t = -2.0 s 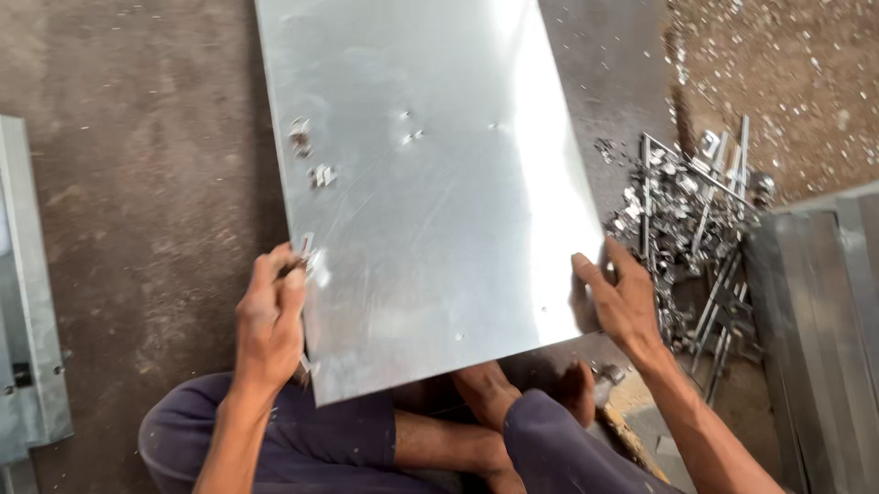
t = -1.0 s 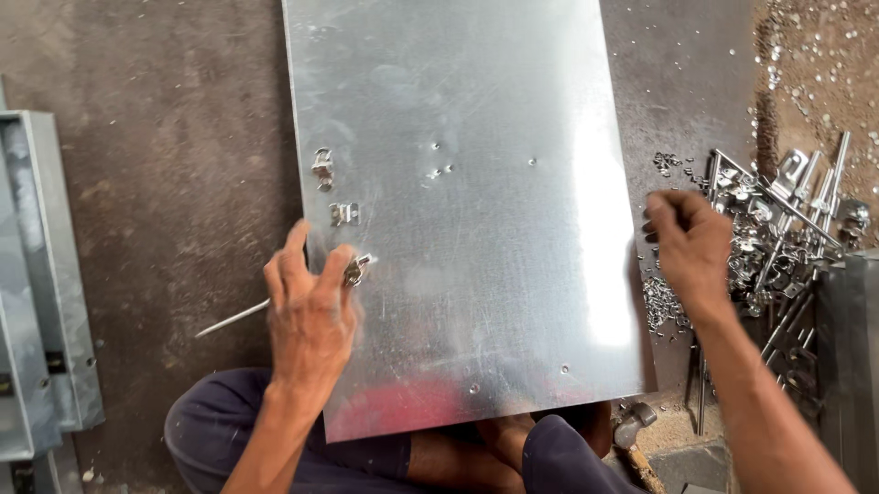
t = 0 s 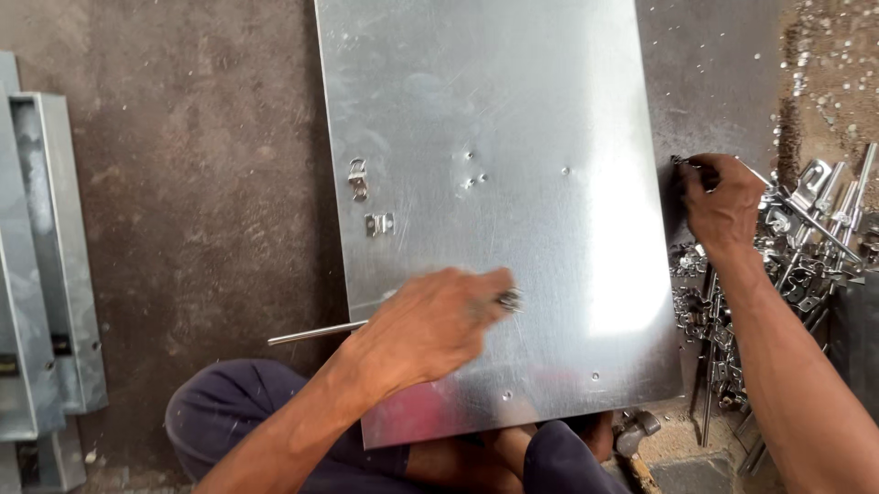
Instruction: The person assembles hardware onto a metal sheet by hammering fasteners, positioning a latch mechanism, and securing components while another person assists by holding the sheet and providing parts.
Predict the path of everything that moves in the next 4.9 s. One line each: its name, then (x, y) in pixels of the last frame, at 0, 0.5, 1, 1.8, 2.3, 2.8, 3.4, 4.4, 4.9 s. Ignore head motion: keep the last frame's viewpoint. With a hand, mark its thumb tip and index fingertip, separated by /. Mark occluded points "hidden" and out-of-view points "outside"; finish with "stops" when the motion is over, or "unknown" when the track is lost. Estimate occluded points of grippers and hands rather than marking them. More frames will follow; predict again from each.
galvanized sheet metal panel: (494, 192) (494, 192) (494, 192) (494, 192) (494, 192) (494, 192) (494, 192) (508, 193) (831, 147)
steel latch bolt with bracket: (396, 320) (446, 241) (456, 227) (412, 179) (416, 179) (412, 174) (414, 177) (483, 77) (509, 214)
small rivets: hidden hidden (692, 164) (647, 169) (486, 158) (502, 123) (487, 186) hidden hidden
left hand: (489, 314)/(494, 303) (517, 276)/(534, 247) (535, 230)/(561, 231) (483, 165)/(494, 157) (479, 178)/(479, 166) (477, 172)/(482, 159) (479, 176)/(486, 167) (397, 339)/(395, 146) unknown
right hand: (691, 169)/(694, 165) (702, 180)/(707, 171) (702, 174)/(702, 172) (648, 169)/(652, 167) (492, 152)/(492, 159) (506, 135)/(505, 125) (495, 180)/(525, 147) (565, 133)/(570, 87) (484, 160)/(498, 75)

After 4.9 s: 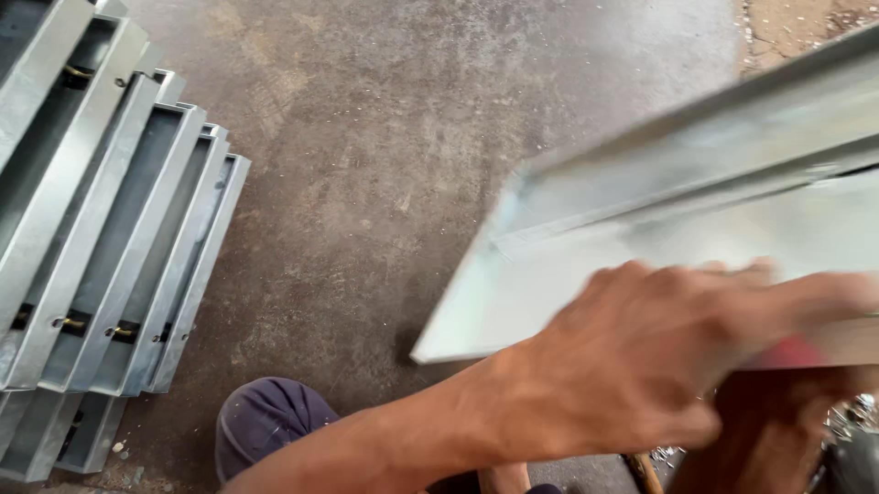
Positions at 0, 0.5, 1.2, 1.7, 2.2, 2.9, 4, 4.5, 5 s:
galvanized sheet metal panel: (687, 233) (512, 288) (509, 280) (464, 238) (473, 255) (461, 278) (455, 270) (474, 280) (474, 275)
steel latch bolt with bracket: (551, 319) (560, 409) (553, 402) (476, 327) (489, 360) (519, 438) (518, 427) (524, 431) (530, 436)
wooden-handled hammer: (643, 472) (643, 472) (643, 472) (643, 472) (643, 472) (677, 480) (579, 301) (570, 313) (609, 294)
left hand: (687, 373)/(812, 290) (490, 421)/(503, 413) (488, 327)/(500, 327) (446, 259)/(461, 257) (442, 287)/(461, 284) (449, 345)/(466, 342) (449, 343)/(469, 341) (456, 342)/(476, 342) (460, 341)/(482, 341)
right hand: (547, 246)/(554, 217) (508, 362)/(506, 348) (563, 321)/(549, 319) (479, 392)/(519, 332) (504, 374)/(524, 339) outside (590, 373)/(593, 402) (600, 386)/(600, 411) (610, 388)/(632, 400)

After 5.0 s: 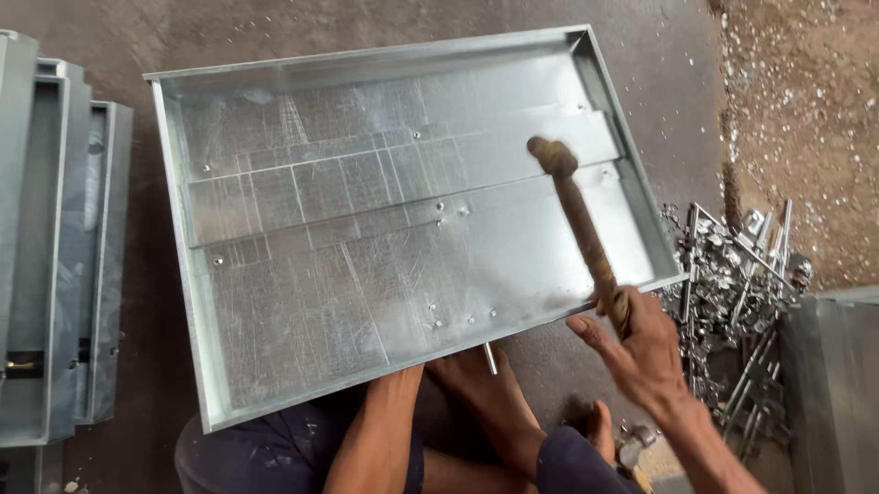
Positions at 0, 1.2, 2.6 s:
galvanized sheet metal panel: (405, 209) (442, 178) (442, 178)
steel latch bolt with bracket: (489, 357) (496, 329) (496, 329)
wooden-handled hammer: (586, 240) (593, 210) (798, 353)
left hand: (401, 280)/(425, 273) (488, 378)/(501, 301) (435, 328)/(496, 252)
right hand: (580, 329)/(602, 335) (583, 289)/(600, 288) (598, 320)/(611, 339)

